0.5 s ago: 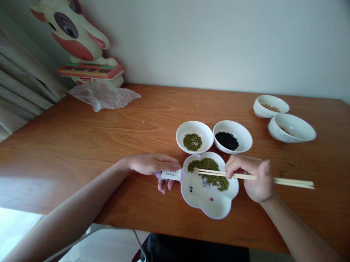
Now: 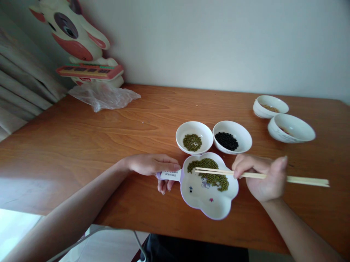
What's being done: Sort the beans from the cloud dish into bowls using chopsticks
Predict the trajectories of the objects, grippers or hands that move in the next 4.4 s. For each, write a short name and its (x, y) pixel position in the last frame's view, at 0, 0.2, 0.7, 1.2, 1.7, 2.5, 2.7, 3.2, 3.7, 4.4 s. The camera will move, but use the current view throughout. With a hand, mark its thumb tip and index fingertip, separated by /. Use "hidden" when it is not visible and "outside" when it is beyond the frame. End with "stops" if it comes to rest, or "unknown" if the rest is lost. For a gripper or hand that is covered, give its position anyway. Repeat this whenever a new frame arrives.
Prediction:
pair of wooden chopsticks: (262, 176) (281, 170) (281, 165) (271, 151) (266, 170) (260, 185) (257, 180) (264, 171) (259, 170) (259, 172)
left hand: (181, 168)/(175, 182) (181, 168)/(174, 182) (180, 169)/(176, 181) (182, 176)/(175, 190) (183, 174)/(179, 188) (183, 175)/(182, 190) stops
right hand: (288, 159)/(238, 180) (324, 152)/(262, 172) (318, 152)/(257, 161) (321, 123)/(253, 156) (287, 146)/(237, 174) (260, 166)/(223, 187) (255, 158)/(222, 183) (281, 147)/(234, 178) (263, 149)/(231, 179) (255, 151)/(229, 179)

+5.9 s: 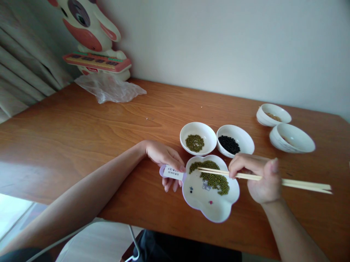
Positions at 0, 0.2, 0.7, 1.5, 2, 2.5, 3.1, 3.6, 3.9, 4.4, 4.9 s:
pair of wooden chopsticks: (265, 179) (262, 179) (261, 180) (260, 177) (260, 177) (260, 178) (286, 179) (280, 168) (273, 177) (261, 178) (259, 177)
right hand: (274, 161)/(233, 182) (269, 163)/(232, 182) (266, 162)/(231, 182) (269, 159)/(230, 181) (268, 158)/(232, 181) (264, 158)/(231, 181) (334, 167)/(261, 171) (306, 146)/(255, 163) (282, 160)/(239, 180) (265, 162)/(233, 180) (263, 162)/(232, 180)

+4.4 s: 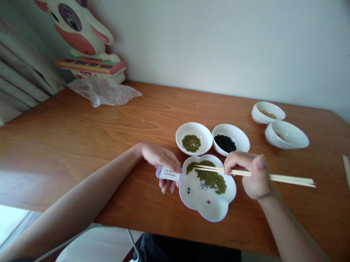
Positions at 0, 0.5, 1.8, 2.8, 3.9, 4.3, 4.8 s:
pair of wooden chopsticks: (255, 175) (254, 174) (257, 177) (261, 178) (261, 179) (258, 180) (261, 181)
right hand: (258, 159)/(229, 178) (256, 159)/(228, 179) (257, 159)/(230, 181) (265, 159)/(232, 181) (267, 164)/(233, 180) (260, 168)/(231, 182) (265, 166)/(232, 183)

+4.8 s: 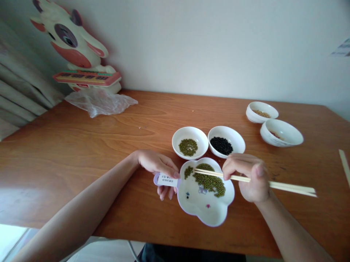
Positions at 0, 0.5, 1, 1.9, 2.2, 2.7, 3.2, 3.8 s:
pair of wooden chopsticks: (255, 181) (255, 180) (250, 179) (250, 179) (254, 179) (268, 167) (252, 176) (248, 179)
right hand: (256, 167)/(228, 185) (260, 166)/(230, 186) (249, 164)/(226, 186) (250, 162)/(225, 185) (261, 160)/(229, 187) (300, 148)/(244, 161) (258, 160)/(228, 181) (251, 164)/(224, 186)

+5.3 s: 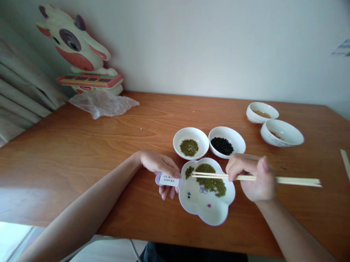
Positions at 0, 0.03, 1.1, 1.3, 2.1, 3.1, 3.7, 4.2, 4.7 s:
pair of wooden chopsticks: (256, 178) (258, 178) (256, 180) (254, 177) (249, 178) (245, 177) (250, 175) (248, 175) (249, 178)
right hand: (262, 159)/(232, 186) (268, 159)/(234, 185) (261, 165)/(229, 184) (259, 162)/(228, 183) (250, 164)/(224, 183) (245, 161)/(223, 182) (252, 159)/(226, 181) (246, 158)/(224, 180) (250, 163)/(224, 182)

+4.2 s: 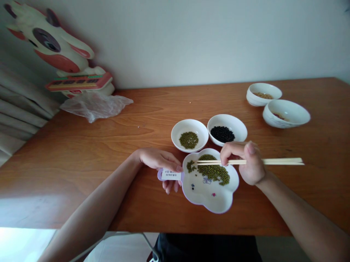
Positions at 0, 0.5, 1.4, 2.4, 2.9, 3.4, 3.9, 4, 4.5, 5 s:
pair of wooden chopsticks: (250, 162) (251, 165) (252, 163) (256, 164) (270, 155) (253, 162) stops
right hand: (247, 145)/(226, 169) (251, 150)/(226, 171) (251, 146)/(228, 172) (260, 146)/(231, 173) (299, 130)/(247, 158) (258, 146)/(229, 170) (251, 148)/(225, 170) stops

